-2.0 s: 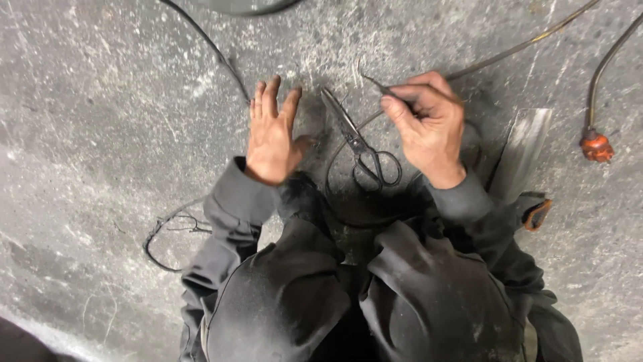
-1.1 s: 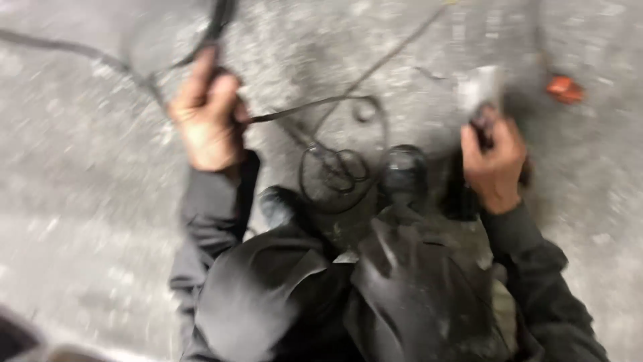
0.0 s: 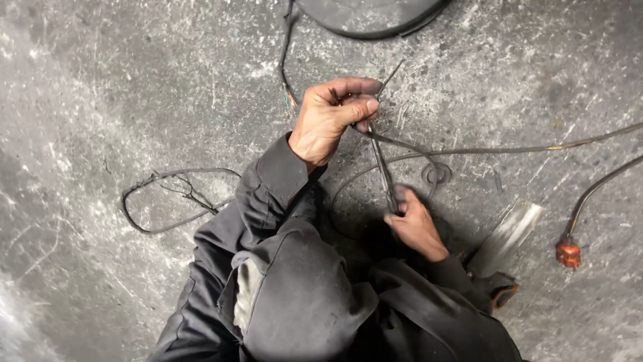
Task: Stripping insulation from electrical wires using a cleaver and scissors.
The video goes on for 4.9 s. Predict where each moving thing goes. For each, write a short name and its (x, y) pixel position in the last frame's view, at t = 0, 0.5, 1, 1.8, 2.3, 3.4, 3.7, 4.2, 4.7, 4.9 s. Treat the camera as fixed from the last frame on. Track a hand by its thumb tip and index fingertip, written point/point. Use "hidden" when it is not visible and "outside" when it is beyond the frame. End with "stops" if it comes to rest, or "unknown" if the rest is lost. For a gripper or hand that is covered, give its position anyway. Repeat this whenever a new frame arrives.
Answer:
grey power cord with orange plug: (432, 153) (465, 154) (486, 152) (452, 159) (470, 168) (484, 160) (493, 166) (499, 168) (502, 168) (477, 165)
large black scissors: (386, 181) (419, 183) (425, 174) (510, 183) (499, 181) stops
steel cleaver: (504, 239) (504, 239) (504, 239) (504, 239) (504, 239) (474, 237) (435, 222) (429, 218) (432, 212) (533, 190)
left hand: (370, 108)/(377, 90) (390, 139)/(394, 127) (416, 161)/(425, 150) (395, 134)/(406, 116) (408, 118)/(415, 108) (425, 172)/(434, 168) (425, 206)/(440, 199) (426, 206)/(438, 199) (424, 206)/(439, 206) (427, 217)/(431, 215)
right hand: (386, 213)/(404, 186) (414, 226)/(422, 182) (417, 214)/(423, 174) (493, 210)/(535, 203) (507, 298)/(532, 294) (494, 244)/(503, 224) (450, 220)/(440, 203) (445, 215)/(438, 180) (450, 209)/(442, 198) (522, 195)/(526, 196)

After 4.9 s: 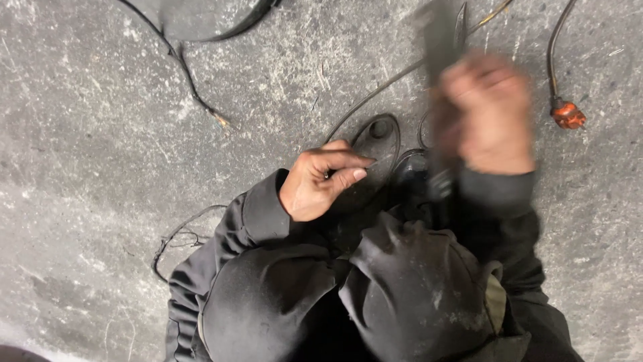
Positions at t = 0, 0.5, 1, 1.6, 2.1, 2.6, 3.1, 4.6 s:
grey power cord with orange plug: (377, 92) (385, 84) (391, 78) (377, 90) (385, 79) (372, 88) (387, 77) (369, 95)
steel cleaver: (440, 85) (342, 154) (343, 148) (455, 89) (335, 153) (342, 158) (332, 157) (335, 172)
left hand: (358, 165)/(361, 161) (337, 138)/(334, 128) (343, 134)/(338, 124) (347, 146)/(350, 138) (312, 123)/(319, 122) (316, 132)/(322, 139) (301, 124)/(313, 124) (312, 145)/(322, 143)
right hand: (433, 97)/(436, 95) (346, 144)/(336, 119) (346, 135)/(335, 110) (449, 64)/(451, 67) (335, 144)/(327, 142) (348, 144)/(338, 128) (334, 151)/(347, 147) (333, 162)/(330, 159)

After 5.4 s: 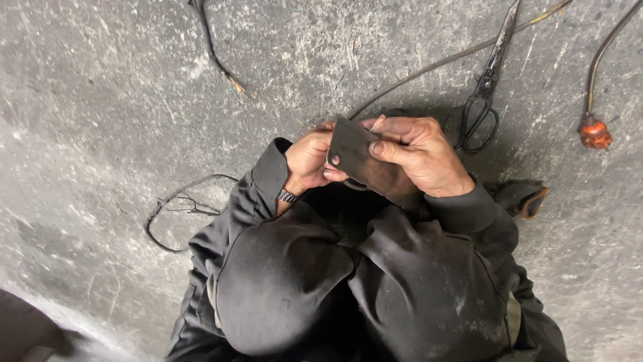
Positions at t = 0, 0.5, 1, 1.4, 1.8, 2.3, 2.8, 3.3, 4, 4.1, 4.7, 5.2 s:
grey power cord with orange plug: (397, 84) (345, 104) (372, 89) (373, 88) (382, 84) (394, 76) (402, 68) (401, 68) (406, 66) stops
dark cable with exposed coloured wires: (211, 48) (211, 48) (211, 48) (217, 53) (235, 45) (269, 57) (295, 63) (272, 76) (268, 72) (268, 71) (277, 69) (280, 70)
steel cleaver: (370, 164) (526, 128) (512, 129) stops
left hand: (349, 141)/(373, 126) (308, 94)/(317, 85) (272, 95)/(270, 80) (236, 72)/(229, 77) (237, 57)/(235, 70) (269, 82)/(270, 70) (314, 106)/(311, 85) (306, 106)/(317, 97) (304, 102)/(313, 83) (305, 102)/(314, 82) (319, 111)/(319, 93) (320, 107)/(319, 91)
right hand: (378, 147)/(366, 132) (527, 137)/(561, 127) (310, 121)/(302, 108) (310, 122)/(310, 118) (317, 127)/(314, 114) (332, 111)/(328, 94) (342, 115)/(340, 103) (350, 124)/(346, 109) (345, 129)/(345, 112) (345, 129)/(345, 110) (345, 125)/(353, 119) (341, 127)/(341, 113)

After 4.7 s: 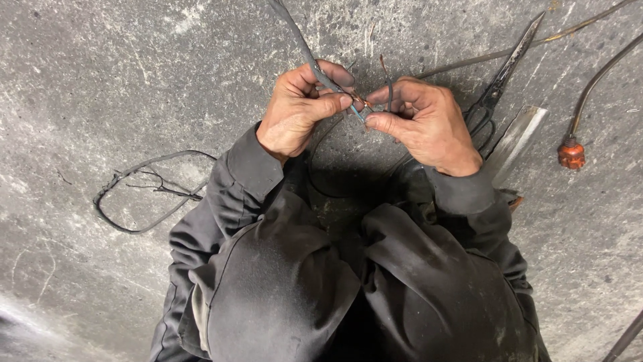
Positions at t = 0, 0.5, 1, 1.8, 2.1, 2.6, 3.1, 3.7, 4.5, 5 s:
grey power cord with orange plug: (452, 65) (448, 66) (447, 65) (447, 66) (451, 64) (451, 65) (437, 69) (435, 68) (449, 65) (457, 74)
dark cable with exposed coloured wires: (303, 45) (305, 46) (304, 46) (267, 42) (273, 42) (281, 42) (283, 45) (288, 47) (281, 52) (289, 48)
left hand: (343, 100)/(346, 80) (342, 96)/(344, 78) (342, 93)/(343, 80) (315, 76)/(313, 63) (320, 84)/(320, 69) (329, 89)/(325, 63) (328, 90)/(321, 78) (332, 90)/(327, 75) (334, 100)/(333, 86) (383, 143)/(386, 105)
right hand: (369, 121)/(379, 115) (364, 121)/(364, 106) (363, 121)/(361, 102) (373, 99)/(356, 71) (374, 97)/(362, 72) (369, 100)/(360, 76) (359, 118)/(360, 98) (366, 128)/(366, 111) (376, 100)/(380, 92) (406, 115)/(405, 107)

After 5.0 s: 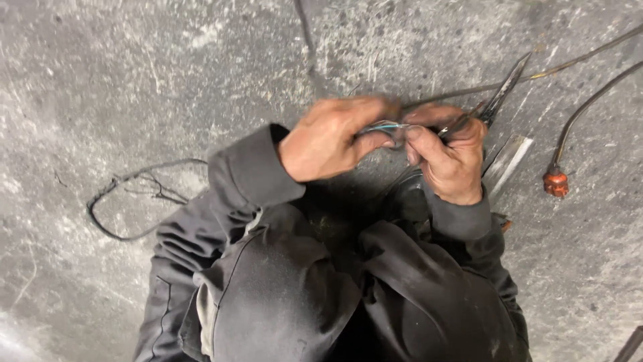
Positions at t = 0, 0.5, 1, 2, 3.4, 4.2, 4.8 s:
grey power cord with orange plug: (457, 94) (492, 85) (479, 88) (483, 86) (475, 88) (471, 88) (450, 92)
dark cable with exposed coloured wires: (310, 60) (287, 60) (301, 59) (299, 61) (311, 46) (304, 48) (310, 50)
left hand: (388, 153)/(392, 118) (378, 121)/(386, 107) (383, 127)/(382, 125) (372, 115)/(379, 102) (363, 119)/(363, 116) (359, 113)/(363, 110) (343, 96)/(354, 96)
right hand: (409, 128)/(409, 121) (411, 119)/(425, 91) (393, 124)/(413, 96) (390, 111)/(449, 61) (371, 120)/(411, 75) (371, 120)/(409, 76) (369, 117)/(381, 96)

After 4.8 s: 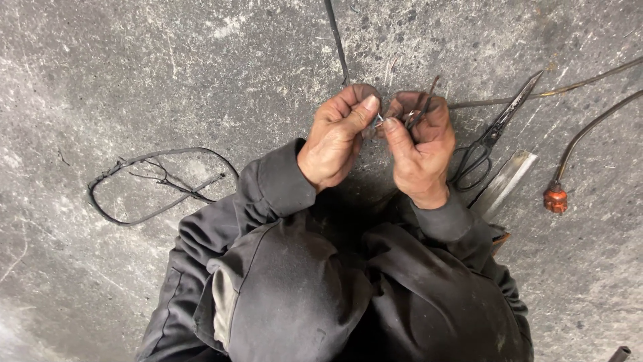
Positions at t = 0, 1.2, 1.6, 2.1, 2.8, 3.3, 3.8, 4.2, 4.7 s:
grey power cord with orange plug: (472, 104) (473, 104) (478, 101) (429, 111) (479, 103) (476, 102) (469, 102) (464, 102) (459, 102)
dark cable with exposed coloured wires: (341, 52) (334, 70) (367, 64) (336, 38) (343, 54) (349, 58) (338, 63) (342, 66) (344, 70)
left hand: (367, 99)/(377, 100) (379, 117)/(380, 115) (368, 104)/(373, 106) (362, 97)/(363, 93) (377, 131)/(379, 120) (379, 138)/(378, 130) (377, 139)/(379, 135) (378, 135)/(381, 134) (383, 137)/(384, 136)
right hand: (390, 121)/(404, 103) (388, 116)/(403, 99) (400, 114)/(409, 94) (448, 114)/(470, 74) (397, 146)/(401, 116) (397, 146)/(393, 129) (391, 144)/(389, 133) (390, 146)/(389, 131) (394, 142)/(399, 138)

